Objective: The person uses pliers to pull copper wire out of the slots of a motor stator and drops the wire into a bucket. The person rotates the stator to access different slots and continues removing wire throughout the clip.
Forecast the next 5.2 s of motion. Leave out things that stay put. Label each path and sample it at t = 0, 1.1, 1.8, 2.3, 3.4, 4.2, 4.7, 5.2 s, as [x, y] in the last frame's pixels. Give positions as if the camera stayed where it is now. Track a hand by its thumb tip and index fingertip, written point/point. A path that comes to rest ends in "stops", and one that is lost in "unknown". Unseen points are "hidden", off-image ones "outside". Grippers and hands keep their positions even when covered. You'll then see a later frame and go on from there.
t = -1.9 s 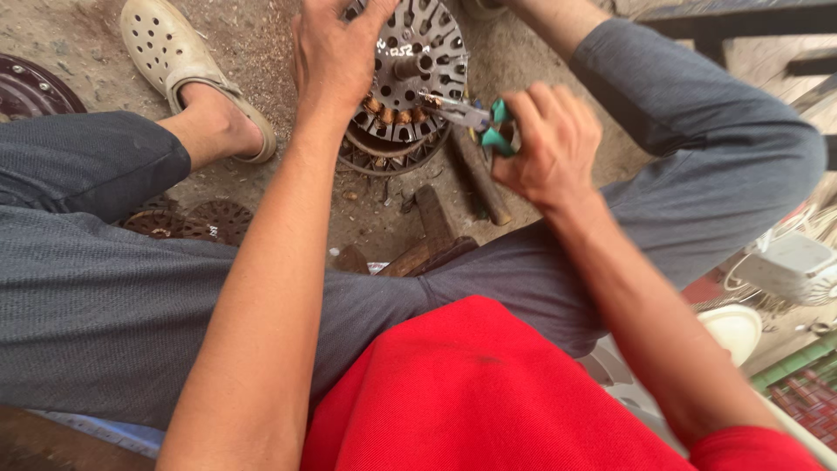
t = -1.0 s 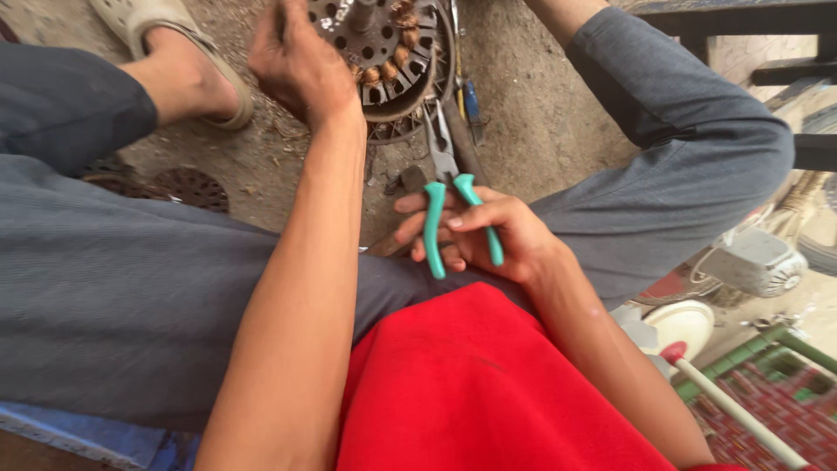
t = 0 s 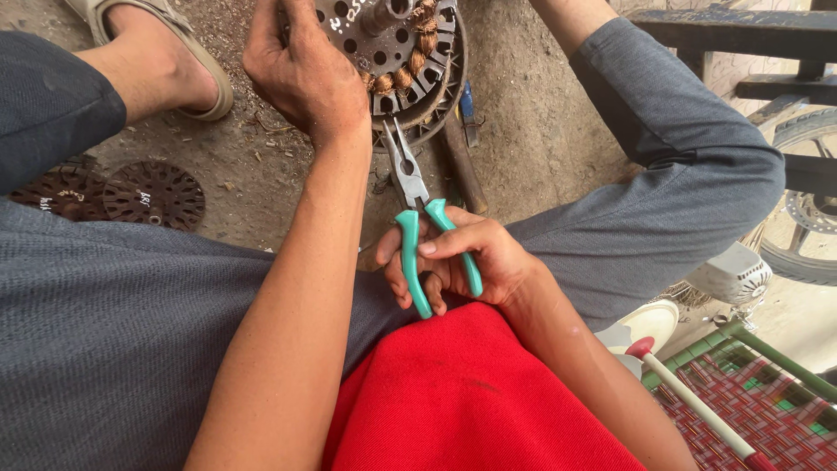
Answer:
green-handled needle-nose pliers: [418, 204] [430, 191] [415, 199] [444, 193] [425, 189] [459, 172] [458, 138] [455, 146]
left hand: outside/[322, 25] outside/[323, 36] outside/[327, 24] outside/[324, 20] outside/[318, 14] outside/[328, 6] outside outside
right hand: [428, 247]/[386, 257] [430, 207]/[430, 238] [385, 237]/[373, 249] [439, 202]/[458, 203] [408, 217]/[405, 202] [460, 196]/[483, 193] [461, 165]/[495, 182] [460, 149]/[491, 177]

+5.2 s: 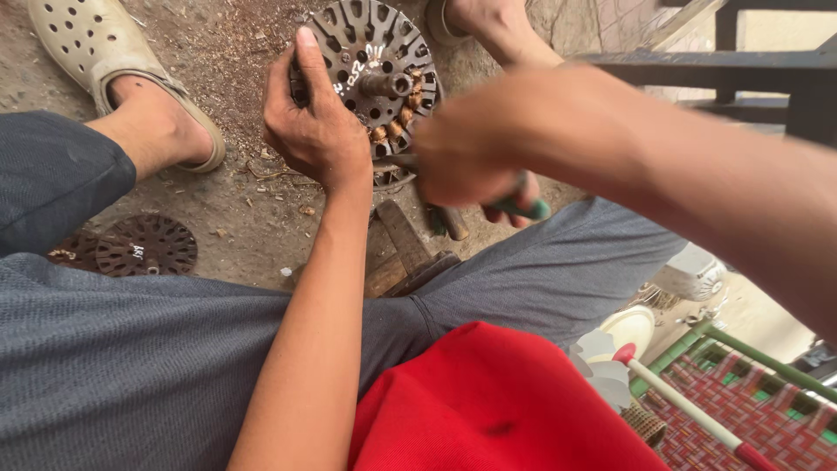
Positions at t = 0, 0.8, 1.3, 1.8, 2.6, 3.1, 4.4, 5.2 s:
green-handled needle-nose pliers: [451, 175] [426, 223] [420, 233] [423, 225] [420, 232] [417, 223] stops
motor stator with shaft and copper coils: [365, 81] [376, 83] [380, 79] stops
left hand: [304, 34]/[311, 41] [307, 34]/[326, 41] [309, 35]/[333, 37] [312, 23]/[339, 41] [310, 33]/[335, 44] [312, 29]/[339, 53] [308, 32]/[333, 40] [308, 29]/[330, 36]
right hand: [456, 177]/[485, 198] [432, 235]/[404, 246] [419, 246]/[397, 248] [414, 240]/[396, 231] [424, 263]/[389, 219] [408, 245]/[392, 228] [407, 230]/[395, 213] [383, 242]/[373, 220]

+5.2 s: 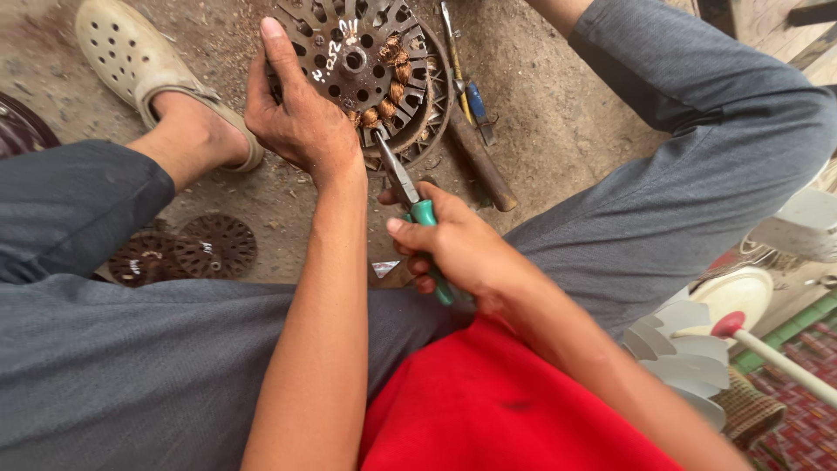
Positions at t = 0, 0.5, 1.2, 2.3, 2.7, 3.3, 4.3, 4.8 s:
green-handled needle-nose pliers: [416, 204] [437, 225] [463, 197] [470, 208] [446, 191] [413, 159] [497, 172] [522, 192]
motor stator with shaft and copper coils: [351, 63] [352, 71] [352, 67] [354, 78] [353, 73] [348, 71] [351, 68] [372, 79]
left hand: [266, 31]/[297, 32] [269, 40]/[301, 43] [271, 35]/[308, 50] [273, 44]/[301, 52] [247, 57]/[301, 58] [220, 70]/[293, 100] [261, 42]/[262, 30] [363, 54]/[355, 32]
right hand: [382, 233]/[374, 212] [411, 235]/[410, 198] [450, 209]/[448, 169] [427, 205]/[450, 197] [419, 195]/[432, 176] [434, 202]/[440, 171] [464, 211]/[454, 191] [504, 257]/[453, 219]

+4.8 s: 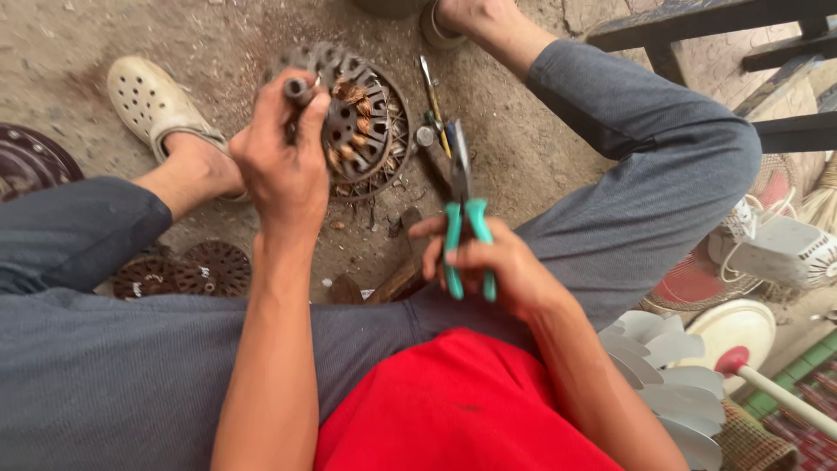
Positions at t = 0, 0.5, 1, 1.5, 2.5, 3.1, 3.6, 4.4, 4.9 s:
green-handled needle-nose pliers: [463, 204] [480, 365] [478, 421] [487, 405] [530, 369] [531, 382] [530, 380] [529, 371] [550, 360]
motor stator with shaft and copper coils: [327, 115] [381, 196] [346, 235] [317, 236] [305, 221] [312, 221] [312, 222] [307, 224] [297, 219]
left hand: [318, 96]/[309, 79] [270, 142]/[272, 120] [207, 210]/[232, 195] [195, 219]/[213, 195] [231, 213]/[205, 195] [257, 223]/[218, 197] [252, 216]/[221, 191] [257, 219]/[222, 187] [318, 249]/[260, 192]
right hand: [447, 261]/[407, 231] [485, 445]/[422, 392] outside/[449, 464] outside/[462, 405] [534, 438]/[524, 408] [537, 441]/[505, 369] [540, 435]/[512, 374] [533, 423]/[511, 369] [555, 410]/[543, 359]

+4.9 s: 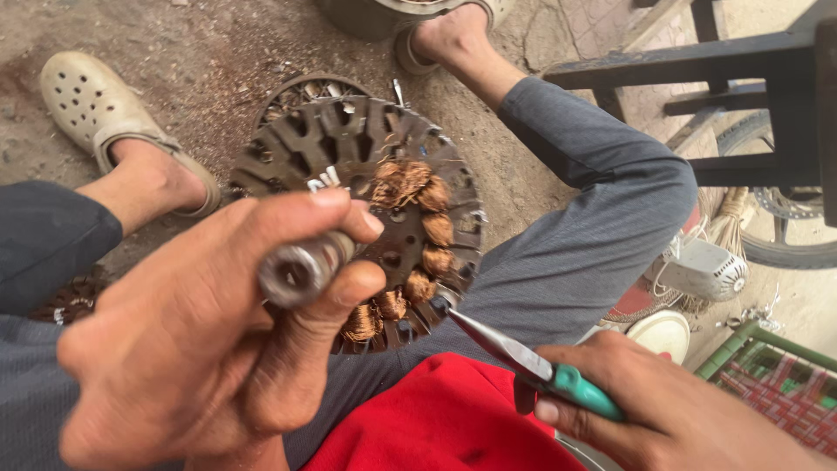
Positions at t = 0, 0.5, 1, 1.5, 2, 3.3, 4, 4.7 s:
green-handled needle-nose pliers: [543, 373] [524, 381] [527, 365] [524, 368] [510, 353] [477, 109] [401, 141] [418, 144]
motor stator with shaft and copper coils: [356, 222] [358, 239] [360, 218] [368, 212] [351, 202] [340, 113] [326, 119] [331, 122]
left hand: [374, 256]/[319, 190] [382, 282]/[344, 210] [364, 274]/[309, 212] [362, 268]/[306, 219] [422, 264]/[396, 204] [355, 126]/[324, 114] [349, 137]/[325, 114] [352, 140]/[330, 114]
right hand: [553, 423]/[534, 372] [540, 419]/[517, 377] [532, 416]/[509, 387] [530, 419]/[549, 416] [484, 380]/[477, 323] [434, 155]/[463, 127] [419, 207]/[427, 196] [438, 215]/[429, 203]

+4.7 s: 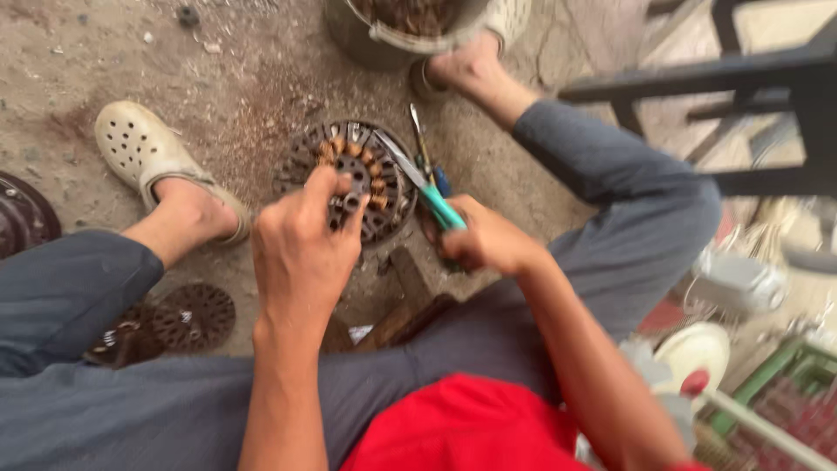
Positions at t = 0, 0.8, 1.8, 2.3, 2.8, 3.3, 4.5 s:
green-handled needle-nose pliers: [425, 187] [519, 185] [455, 193] [505, 174] [465, 229] [448, 213] [437, 211]
left hand: [362, 193]/[341, 175] [364, 199]/[342, 186] [366, 208]/[347, 193] [367, 208]/[356, 188] [347, 200]/[343, 180] [348, 205]/[369, 191] [316, 163]/[305, 131]
right hand: [445, 254]/[436, 241] [492, 253]/[500, 244] [454, 250]/[449, 232] [474, 234]/[465, 195] [487, 284]/[453, 247] [485, 241]/[464, 184] [449, 243]/[450, 244]

